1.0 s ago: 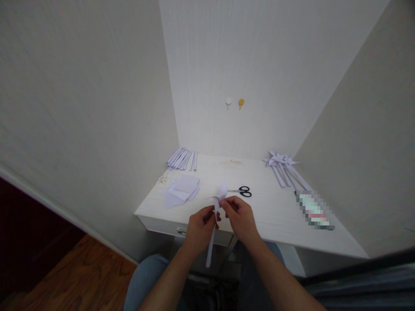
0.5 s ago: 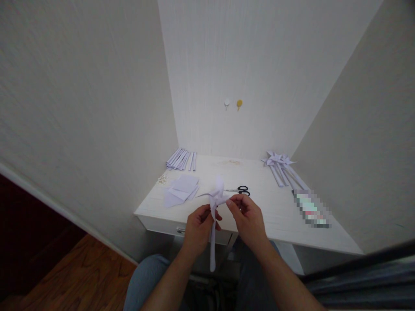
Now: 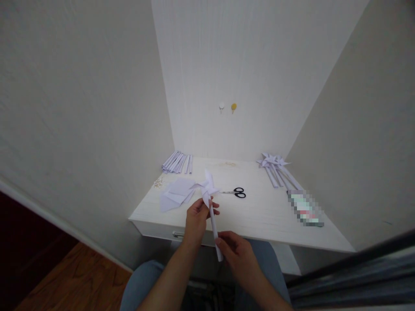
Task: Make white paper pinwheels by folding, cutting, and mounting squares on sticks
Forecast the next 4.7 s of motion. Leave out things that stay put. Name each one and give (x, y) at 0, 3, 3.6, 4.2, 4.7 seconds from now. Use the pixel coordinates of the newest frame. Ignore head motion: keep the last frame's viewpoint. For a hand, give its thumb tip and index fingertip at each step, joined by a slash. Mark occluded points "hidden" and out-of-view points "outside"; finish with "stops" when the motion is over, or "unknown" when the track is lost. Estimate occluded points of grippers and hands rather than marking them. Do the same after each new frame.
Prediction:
white paper pinwheel on a stick: (211, 206) (256, 171) stops
left hand: (212, 199)/(213, 198) (210, 204)/(211, 204) (209, 206)/(210, 205) (202, 206)/(205, 208) (202, 204)/(205, 207)
right hand: (215, 239)/(212, 240) (255, 180)/(259, 178) (243, 175)/(246, 172) (189, 169)/(191, 166) unknown

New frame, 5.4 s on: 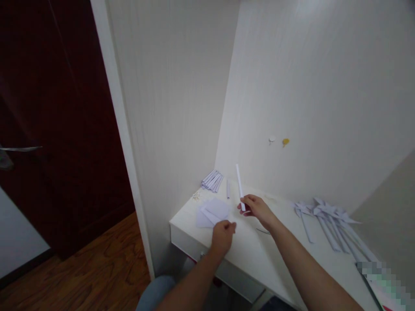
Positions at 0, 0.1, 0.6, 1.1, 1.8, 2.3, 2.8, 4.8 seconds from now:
rolled white paper stick: (241, 187) (244, 205) (233, 254) (236, 264) (237, 257) (218, 278) (210, 261) (180, 237)
left hand: (235, 223)/(238, 232) (231, 214)/(236, 222) (233, 223)/(234, 226) (232, 231)/(234, 235) (221, 253)/(216, 252) (221, 262)/(216, 257) (195, 250)/(189, 254) (187, 234)/(187, 243)
right hand: (238, 197)/(238, 201) (243, 216)/(245, 224) (237, 280)/(231, 286) (249, 293)/(234, 303) (274, 258)/(270, 263) (232, 286)/(223, 302) (240, 268)/(236, 269) unknown

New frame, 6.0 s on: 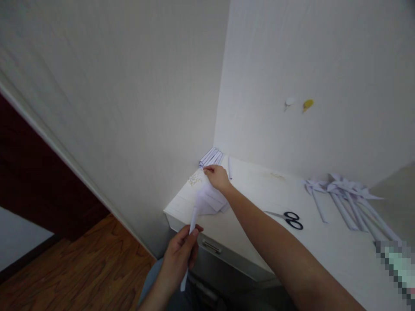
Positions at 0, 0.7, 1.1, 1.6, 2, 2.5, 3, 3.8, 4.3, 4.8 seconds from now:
rolled white paper stick: (189, 249) (316, 266) (301, 205) (295, 213) stops
white paper square: hidden hidden hidden (220, 195) (220, 192) (236, 199) (292, 246) (297, 276) outside outside
left hand: (197, 227)/(200, 232) (262, 252)/(260, 235) (231, 202)/(227, 194) (226, 203)/(223, 196) (222, 195)/(219, 192) (222, 213)/(222, 211) (256, 246)/(272, 246) (288, 256)/(273, 249) (323, 298)/(311, 291) outside/(321, 303)
right hand: (203, 169)/(204, 167) (366, 280)/(366, 304) (331, 217)/(325, 223) (318, 229)/(315, 227) (319, 232)/(318, 224) (273, 216)/(269, 216) (314, 284)/(315, 255) (330, 307)/outside outside outside

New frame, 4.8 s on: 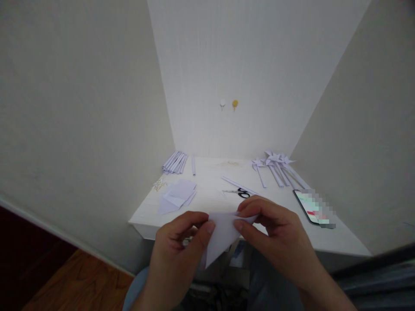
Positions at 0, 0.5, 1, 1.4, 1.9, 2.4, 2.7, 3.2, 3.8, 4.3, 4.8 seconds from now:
white paper square: (222, 233) (222, 235) (225, 232) (228, 232) (229, 213) (211, 203) (217, 213) (224, 224) (225, 233) (216, 213) (212, 264)
left hand: (212, 222)/(212, 222) (211, 228)/(212, 230) (208, 226)/(207, 223) (211, 225)/(209, 225) (215, 213)/(213, 216) (202, 204)/(198, 207) (206, 214)/(202, 216) (212, 223)/(211, 229) (214, 228)/(212, 236) (208, 219)/(206, 230) (211, 249)/(216, 240)
right hand: (236, 220)/(240, 223) (234, 222)/(240, 225) (242, 218)/(240, 214) (245, 216)/(245, 219) (225, 215)/(217, 220) (217, 227)/(219, 239) (221, 222)/(218, 223) (231, 208)/(228, 218) (235, 202)/(234, 215) (222, 222)/(220, 232) (221, 261)/(226, 270)

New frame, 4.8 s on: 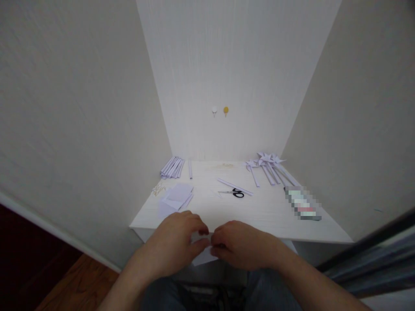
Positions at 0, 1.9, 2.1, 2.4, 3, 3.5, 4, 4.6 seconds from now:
white paper square: (206, 255) (114, 251) outside (120, 252) (167, 229) (182, 227) (200, 241) (210, 227)
black-handled scissors: (233, 192) (231, 193) (233, 193) (235, 197) (243, 201) (233, 180) (223, 196) (241, 191)
left hand: (205, 241)/(209, 234) (91, 256)/(99, 251) outside (105, 243)/(119, 240) (154, 220)/(155, 234) (176, 215)/(176, 231) (199, 223)/(200, 236) (194, 224)/(189, 240)
right hand: (214, 252)/(219, 260) (237, 194)/(234, 196) (238, 195)/(236, 197) (240, 199)/(242, 202) (243, 204)/(242, 208) (219, 189)/(229, 189) (200, 211)/(207, 190) (222, 203)/(228, 193)

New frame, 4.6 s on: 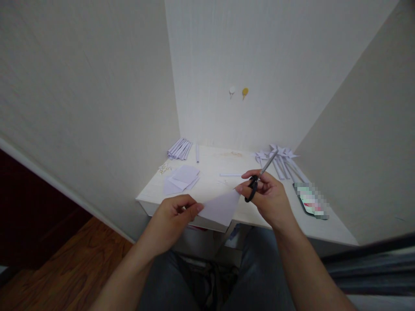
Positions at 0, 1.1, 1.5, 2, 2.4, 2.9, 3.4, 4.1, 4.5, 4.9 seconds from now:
white paper square: (222, 209) (217, 201) (224, 190) (220, 184) (214, 218) (211, 228) (204, 203) (211, 204) (204, 220) (210, 211)
black-handled scissors: (258, 178) (256, 196) (253, 193) (249, 202) (256, 192) (237, 188) (235, 202) (240, 197) (230, 210) (238, 204)
left hand: (206, 203)/(198, 218) (213, 201)/(211, 206) (224, 199)/(221, 203) (220, 195)/(218, 199) (209, 202)/(205, 186) (216, 216)/(211, 226) (205, 198)/(202, 200) (208, 198)/(207, 204) (200, 185)/(200, 192) (207, 204)/(207, 208)
right hand: (237, 187)/(243, 178) (233, 203)/(238, 195) (228, 203)/(239, 191) (226, 208)/(232, 203) (236, 207)/(239, 196) (228, 203)/(234, 185) (220, 216)/(229, 215) (220, 210)/(233, 206) (216, 222)/(227, 217) (219, 211)/(230, 210)

